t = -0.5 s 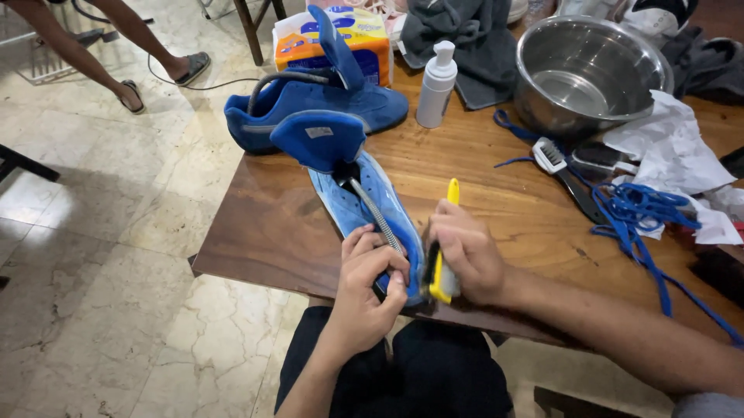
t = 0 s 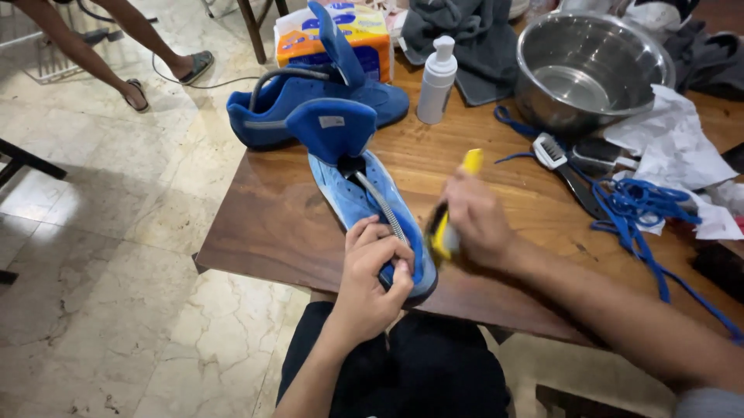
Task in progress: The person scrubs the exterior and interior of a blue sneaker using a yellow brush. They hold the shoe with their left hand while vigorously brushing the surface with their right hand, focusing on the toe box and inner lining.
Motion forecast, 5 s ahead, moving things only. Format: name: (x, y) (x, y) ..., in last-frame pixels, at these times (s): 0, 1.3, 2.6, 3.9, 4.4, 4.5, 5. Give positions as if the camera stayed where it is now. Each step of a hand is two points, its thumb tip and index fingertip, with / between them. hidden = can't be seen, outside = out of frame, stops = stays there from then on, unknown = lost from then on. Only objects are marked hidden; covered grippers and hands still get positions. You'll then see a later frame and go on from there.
blue sneaker: (372, 203) (378, 187) stops
yellow scrub brush: (451, 218) (464, 238) (455, 234) (457, 230) (456, 229) (456, 230) (460, 215)
left hand: (404, 262)/(407, 276) (423, 247)/(402, 247) (424, 249)/(415, 247) stops
right hand: (451, 196)/(447, 217) (458, 212)/(460, 235) (452, 203)/(442, 228) (453, 197)/(446, 230) (454, 196)/(446, 226) (453, 198)/(443, 225) (457, 190)/(447, 192)

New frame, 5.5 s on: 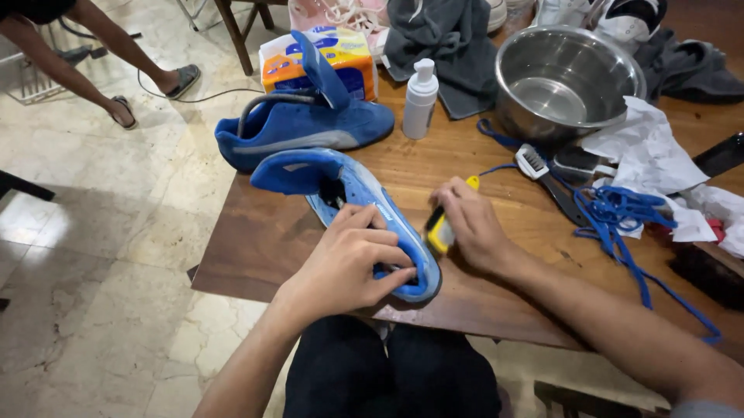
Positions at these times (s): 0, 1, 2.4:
yellow scrub brush: (446, 223) (445, 252) (446, 236)
right hand: (446, 194)/(434, 207) (444, 217)/(431, 246) (451, 203)/(449, 227)

